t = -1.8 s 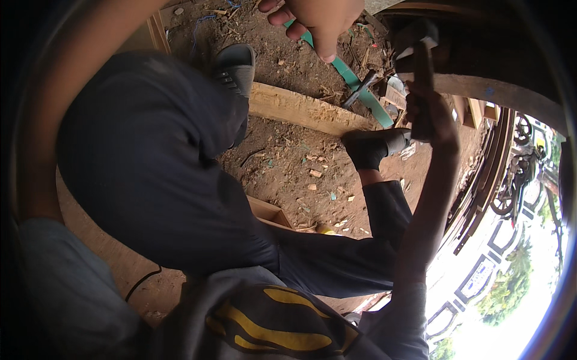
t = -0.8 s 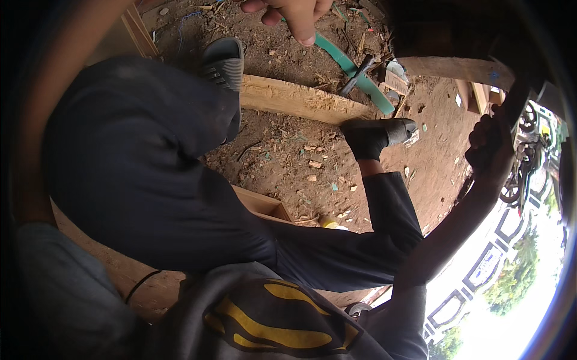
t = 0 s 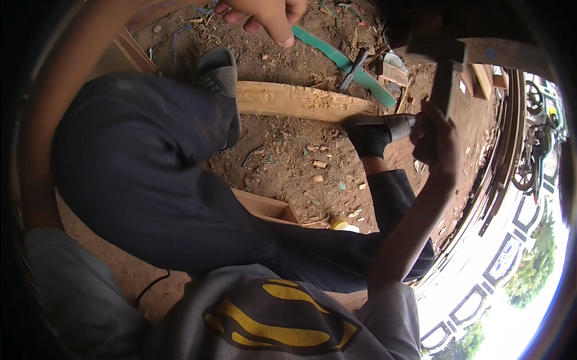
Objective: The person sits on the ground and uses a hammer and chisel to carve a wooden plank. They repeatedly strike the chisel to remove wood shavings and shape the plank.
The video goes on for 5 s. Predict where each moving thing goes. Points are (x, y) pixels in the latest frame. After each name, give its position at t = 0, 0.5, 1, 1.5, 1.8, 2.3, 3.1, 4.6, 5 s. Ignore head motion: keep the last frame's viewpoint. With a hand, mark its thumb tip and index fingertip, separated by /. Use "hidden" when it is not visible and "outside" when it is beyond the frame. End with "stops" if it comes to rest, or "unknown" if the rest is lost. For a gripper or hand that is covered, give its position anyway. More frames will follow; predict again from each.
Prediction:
hatchet with wooden handle: (440, 81) (344, 113) (416, 69) (334, 98) (324, 114) (312, 108) (321, 97) (331, 137) (321, 140)
left hand: (291, 46)/(270, 32) (295, 41)/(259, 27) (300, 48)/(271, 30) (268, 36)/(238, 27) (277, 43)/(256, 31) (296, 47)/(286, 35) (493, 192)/(444, 133) (406, 60)/(384, 47) (333, 50)/(324, 45)
right hand: (426, 104)/(421, 111) (326, 132)/(327, 137) (399, 96)/(398, 106) (327, 127)/(330, 135) (332, 140)/(337, 139) (303, 131)/(317, 123) (312, 109)/(316, 115) (316, 142)/(317, 151) (309, 143)/(308, 149)

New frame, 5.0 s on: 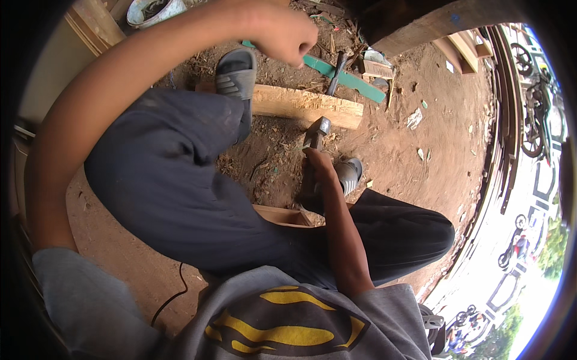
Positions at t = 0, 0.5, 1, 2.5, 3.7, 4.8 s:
hatchet with wooden handle: (316, 144) (308, 150) (312, 148) (308, 159) (306, 155) (308, 153)
left hand: (290, 58)/(282, 55) (261, 127)/(277, 92) (260, 120)/(277, 89) (270, 106)/(273, 84) (278, 102)/(276, 81) (303, 69)/(307, 54)
right hand: (305, 149)/(306, 155) (297, 151)/(296, 156) (302, 147)/(304, 152) (300, 154)/(301, 158) (296, 156)/(294, 160) (296, 158)/(296, 163)

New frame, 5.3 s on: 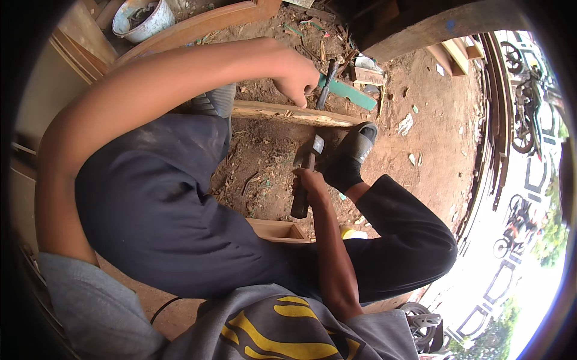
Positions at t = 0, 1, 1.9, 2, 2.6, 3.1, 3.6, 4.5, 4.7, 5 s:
hatchet with wooden handle: (308, 164) (319, 127) (295, 130) (292, 133) (309, 134) (437, 110) (305, 146) (315, 143) (316, 135) (418, 97)
left hand: (300, 106)/(302, 92) (261, 64)/(246, 65) (254, 70)/(237, 69) (247, 70)/(231, 66) (247, 63)/(234, 54) (257, 72)/(248, 62) (242, 31)/(235, 35) (242, 48)/(234, 45) (236, 54)/(228, 54) (225, 58)/(216, 58)
right hand: (295, 170)/(296, 176) (306, 131)/(307, 138) (284, 146)/(289, 149) (282, 150)/(285, 149) (293, 151)/(299, 153) (408, 118)/(407, 130) (289, 162)/(294, 167) (298, 154)/(300, 159) (303, 150)/(305, 155) (390, 113)/(385, 119)

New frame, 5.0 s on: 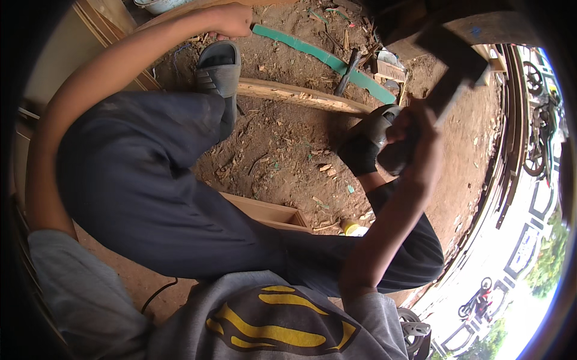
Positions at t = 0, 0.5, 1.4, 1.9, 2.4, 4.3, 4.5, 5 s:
hatchet with wooden handle: (442, 90) (327, 127) (501, 67) (339, 106) (545, 165) (563, 190) (482, 144) (370, 99)
left hand: (246, 32)/(236, 31) (260, 18)/(253, 19) (234, 22)/(227, 28) (234, 18)/(227, 24) (226, 33)/(220, 39) (221, 42)/(211, 47) (224, 39)/(212, 44) (216, 36)/(205, 39)
right hand: (412, 102)/(407, 108) (310, 140)/(311, 146) (461, 37)/(443, 54) (325, 122)/(325, 130) (526, 132)/(514, 118) (524, 135)/(516, 140) (389, 113)/(387, 121) (354, 113)/(350, 122)

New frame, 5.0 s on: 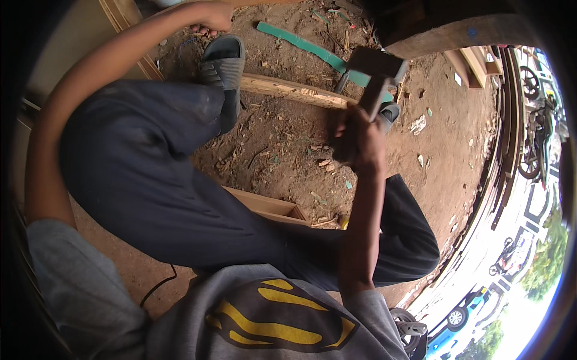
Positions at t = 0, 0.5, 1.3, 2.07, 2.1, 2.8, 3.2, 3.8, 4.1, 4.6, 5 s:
hatchet with wooden handle: (370, 93) (542, 175) (371, 87) (334, 75) (335, 74) (427, 58) (528, 82) (375, 69) hidden (340, 92) (402, 13)
left hand: (223, 30)/(211, 33) (223, 34)/(214, 39) (239, 7)/(232, 10) (203, 46)/(197, 48) (202, 46)/(196, 49) (199, 54)/(197, 54) (198, 53)/(196, 53) (203, 54)/(201, 55) (202, 55)/(199, 57) (206, 54)/(203, 55) (198, 59)/(195, 60)
right hand: (354, 105)/(350, 114) (396, 100)/(375, 91) (357, 95)/(353, 103) (324, 88)/(326, 93) (328, 87)/(329, 91) (388, 76)/(381, 82) (466, 55)/(458, 51) (369, 86)/(370, 90) (526, 74)/(522, 82) (330, 98)/(333, 103) (383, 34)/(384, 45)

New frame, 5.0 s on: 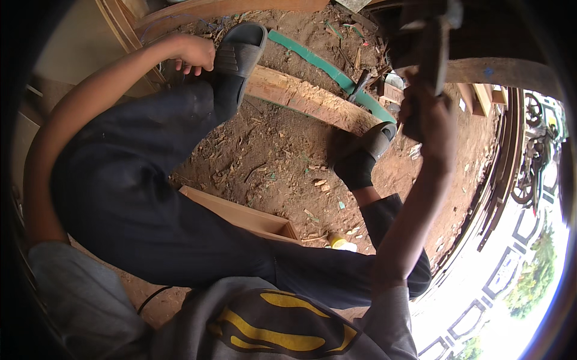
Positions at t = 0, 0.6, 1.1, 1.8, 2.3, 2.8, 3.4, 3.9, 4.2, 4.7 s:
hatchet with wooden handle: (431, 58) (341, 101) (324, 131) (348, 135) (339, 121) (331, 130) (352, 132) (320, 153) (328, 150) (405, 123)
left hand: (206, 67)/(203, 67) (211, 63)/(209, 61) (233, 52)/(231, 47) (278, 51)/(273, 43) (249, 65)/(251, 66) (253, 114)/(257, 110) (283, 116)/(282, 115) (335, 92)/(325, 94) (345, 97)/(338, 97) (342, 97)/(335, 98)
right hand: (407, 78)/(405, 88) (329, 122)/(332, 128) (308, 150)/(308, 157) (329, 137)/(329, 140) (324, 131)/(323, 139) (339, 140)/(334, 132) (359, 133)/(346, 134) (310, 151)/(307, 153) (320, 148)/(319, 152) (374, 129)/(369, 134)

